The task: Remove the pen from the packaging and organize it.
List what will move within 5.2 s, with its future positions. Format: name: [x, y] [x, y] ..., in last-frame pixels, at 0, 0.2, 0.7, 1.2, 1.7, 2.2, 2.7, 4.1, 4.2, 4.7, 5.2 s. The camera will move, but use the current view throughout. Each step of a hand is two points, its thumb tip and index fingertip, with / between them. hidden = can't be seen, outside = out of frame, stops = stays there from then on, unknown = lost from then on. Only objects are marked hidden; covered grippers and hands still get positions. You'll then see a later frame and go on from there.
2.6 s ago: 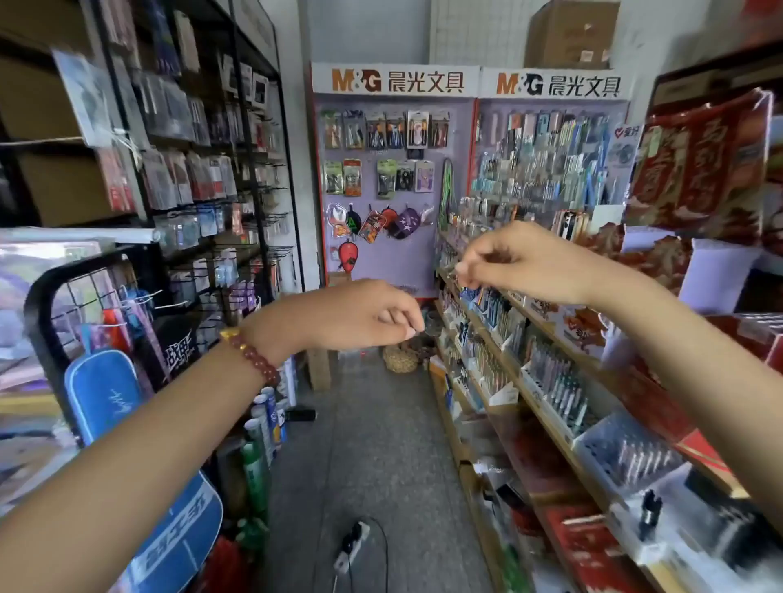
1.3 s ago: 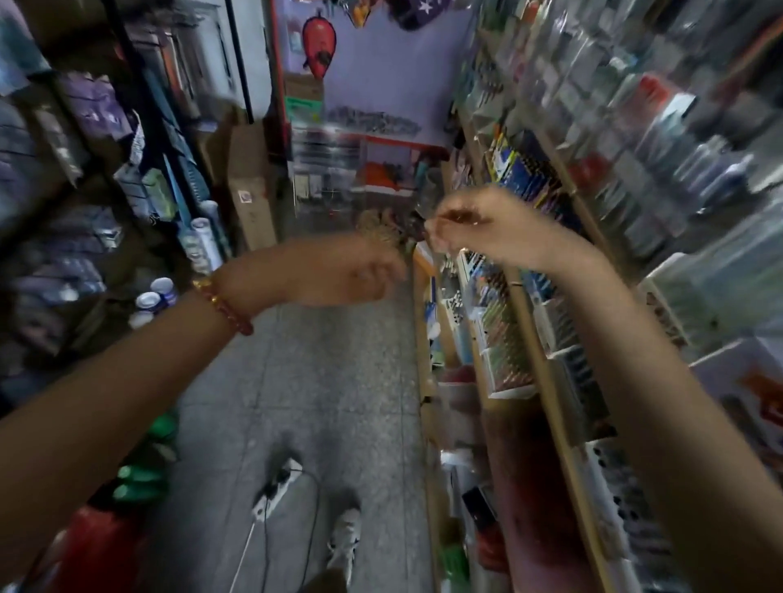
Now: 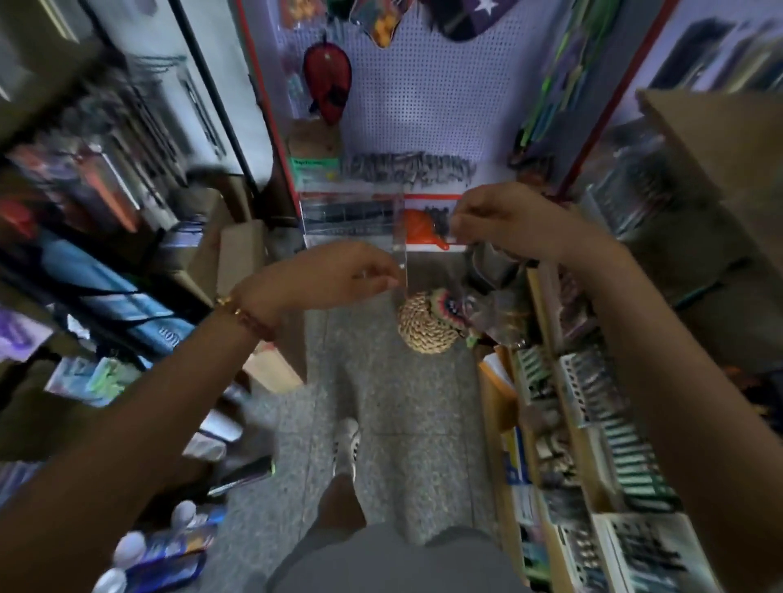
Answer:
transparent acrylic display stand: [352, 238] [352, 238] [352, 238] [352, 238] [352, 238] [352, 238] [352, 238] [351, 227] [352, 224] [359, 226] [358, 220]
left hand: [394, 281]/[402, 283] [365, 203]/[372, 207] [375, 110]/[386, 114] [374, 57]/[380, 71] [368, 37]/[376, 54] [378, 50]/[384, 50] [388, 65]/[394, 69] [358, 189]/[354, 192] [359, 188]/[354, 191] [358, 191]/[346, 193] [381, 186]/[381, 177]
right hand: [443, 219]/[453, 236] [415, 154]/[423, 169] [416, 80]/[419, 92] [403, 42]/[403, 50] [406, 21]/[407, 28] [402, 22]/[403, 30] [401, 65]/[407, 67] [360, 193]/[359, 193] [359, 191]/[359, 192] [362, 194]/[363, 194] [404, 166]/[403, 168]

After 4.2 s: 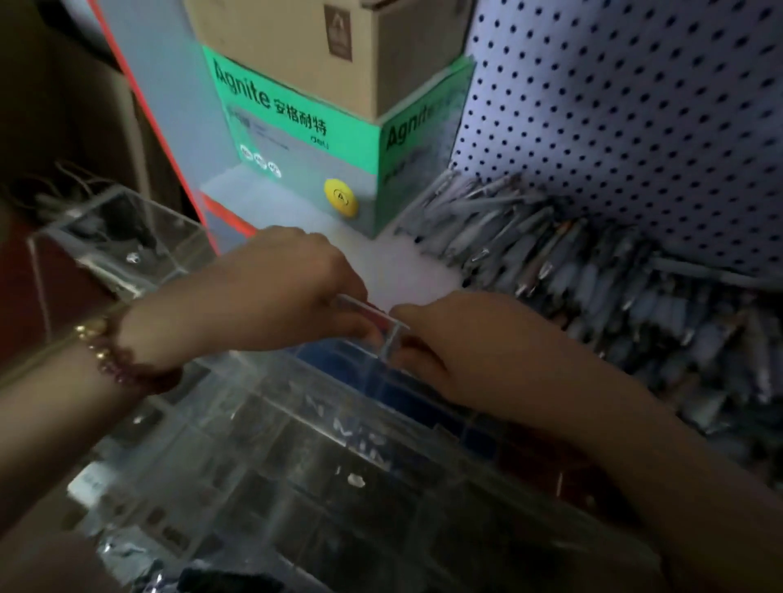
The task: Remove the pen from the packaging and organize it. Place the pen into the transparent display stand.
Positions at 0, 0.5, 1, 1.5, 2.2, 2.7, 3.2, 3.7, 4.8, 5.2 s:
transparent acrylic display stand: [294, 434] [297, 483] [292, 474] stops
pile of gel pens: [612, 287] [612, 287] [612, 287] [612, 287] [612, 287] [612, 287] [612, 287] [612, 287] [701, 354] [753, 377]
clear gel pen with black tip: hidden hidden hidden hidden outside [681, 338] [674, 384] [662, 393] outside outside
left hand: [379, 332]/[375, 310] [382, 330]/[322, 305] [516, 446]/[561, 369] [657, 525]/[654, 438] [740, 348]/outside [675, 345]/outside [675, 390]/[780, 385] [692, 371]/[758, 358] outside outside
right hand: [385, 334]/[393, 330] [388, 359]/[402, 354] [771, 365]/[741, 360] [649, 336]/[652, 290] outside [750, 362]/[698, 335] [739, 367]/[705, 349] outside outside outside

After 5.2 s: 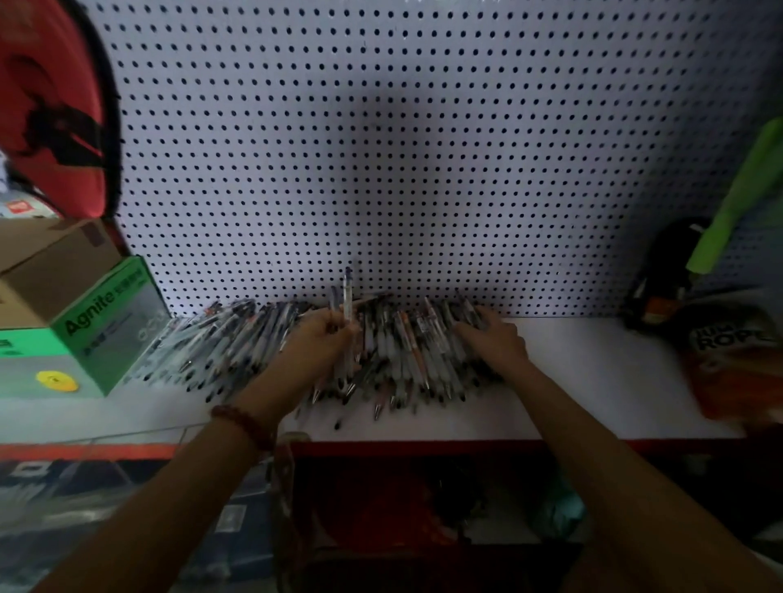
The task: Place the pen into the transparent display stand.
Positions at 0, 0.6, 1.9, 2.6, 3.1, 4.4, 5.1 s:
pile of gel pens: [343, 351] [315, 352] [295, 349] [281, 345] [281, 342] [246, 365] [246, 365]
small bunch of gel pens: hidden hidden hidden hidden hidden [120, 401] [180, 399]
left hand: [355, 319]/[351, 339] [339, 341]/[330, 329] [355, 338]/[348, 317] [327, 331]/[313, 316] [300, 324]/[277, 287] [139, 406]/[147, 359] [204, 431]/[193, 404]
right hand: [445, 320]/[476, 305] [383, 322]/[421, 298] [371, 309]/[395, 295] [328, 304]/[360, 289] [316, 309]/[336, 283] [135, 327]/[133, 353] [175, 365]/[186, 380]

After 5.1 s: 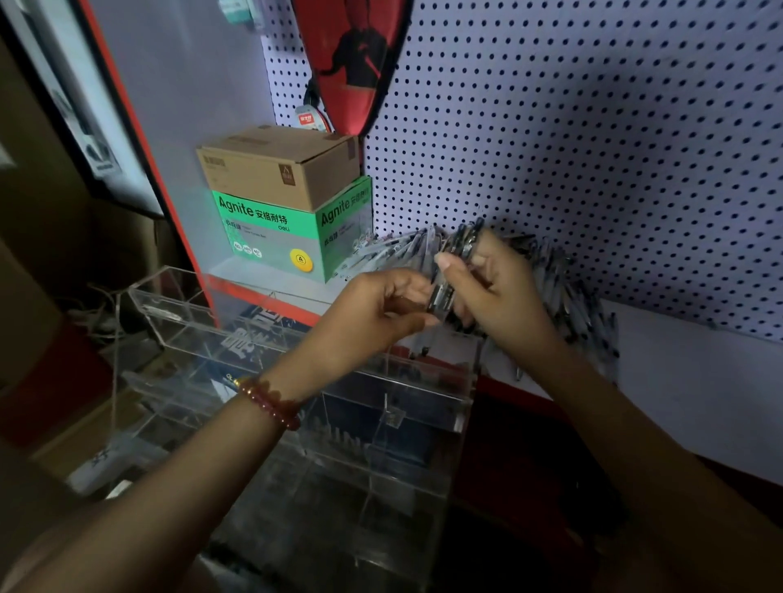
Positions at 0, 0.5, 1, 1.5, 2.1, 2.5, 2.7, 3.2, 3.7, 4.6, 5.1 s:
small bunch of gel pens: [450, 279] [407, 307] [411, 334] [418, 338] [416, 344] [414, 345] [416, 349] [416, 349] [416, 349] [410, 340] [408, 338]
clear gel pen with grey grip: hidden hidden hidden hidden hidden [510, 201] [433, 226] [419, 261] [442, 305] hidden hidden
left hand: [430, 324]/[434, 295] [416, 326]/[397, 316] [421, 318]/[407, 286] [419, 328]/[416, 296] [424, 330]/[433, 290] [426, 333]/[426, 287] [440, 331]/[433, 279] [432, 269]/[447, 274] [427, 347]/[428, 280] [409, 328]/[411, 310] [415, 326]/[416, 308]
right hand: [436, 254]/[447, 268] [388, 303]/[403, 254] [428, 256]/[424, 264] [487, 276]/[475, 256] [491, 277]/[490, 280] [534, 231]/[531, 241] [482, 264]/[477, 255] [444, 275]/[432, 256] [442, 255]/[432, 269] [408, 338]/[410, 314] [459, 291]/[457, 267]

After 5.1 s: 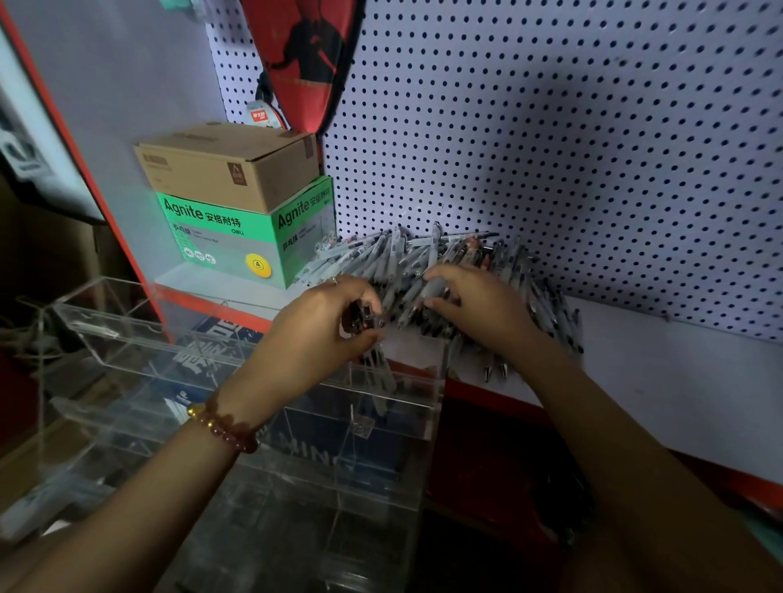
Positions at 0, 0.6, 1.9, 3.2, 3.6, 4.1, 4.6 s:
small bunch of gel pens: [371, 346] [374, 356] [374, 356] [374, 356] [374, 356] [388, 355] [386, 365]
clear gel pen with grey grip: hidden hidden [373, 288] [383, 314] [387, 323] hidden hidden
left hand: [380, 332]/[379, 314] [386, 327]/[375, 292] [381, 281]/[372, 275] [374, 276]/[386, 258] [382, 289]/[389, 286] [380, 324]/[390, 301] [377, 260]/[365, 220]
right hand: [425, 293]/[423, 269] [429, 295]/[406, 285] [445, 272]/[472, 282] [380, 339]/[398, 339] [462, 259]/[446, 265] [451, 284]/[450, 282] [405, 293]/[404, 293]

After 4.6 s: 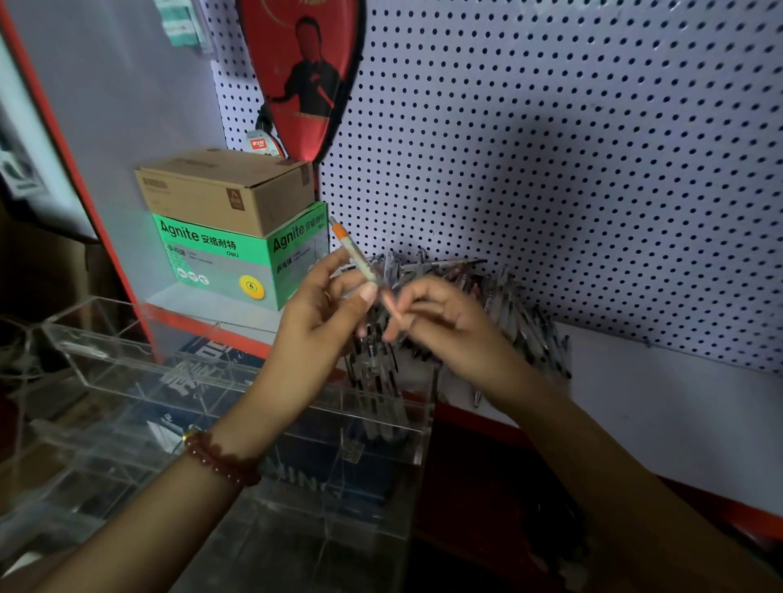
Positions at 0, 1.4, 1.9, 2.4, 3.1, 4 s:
small bunch of gel pens: [377, 389] [381, 390] [382, 390] [378, 403] [378, 403] [387, 362]
gel pen with orange cap: [365, 269] [372, 365] hidden hidden hidden hidden
clear gel pen with black clip: hidden hidden hidden [435, 253] [391, 326] hidden
left hand: [370, 286]/[359, 247] [387, 365]/[388, 351] [380, 353]/[390, 329] [378, 327]/[386, 298] [401, 336]/[415, 329] [405, 351]/[391, 323]
right hand: [396, 317]/[395, 318] [431, 336]/[428, 319] [447, 309]/[454, 315] [478, 286]/[480, 292] [382, 311]/[371, 289] [390, 352]/[391, 343]

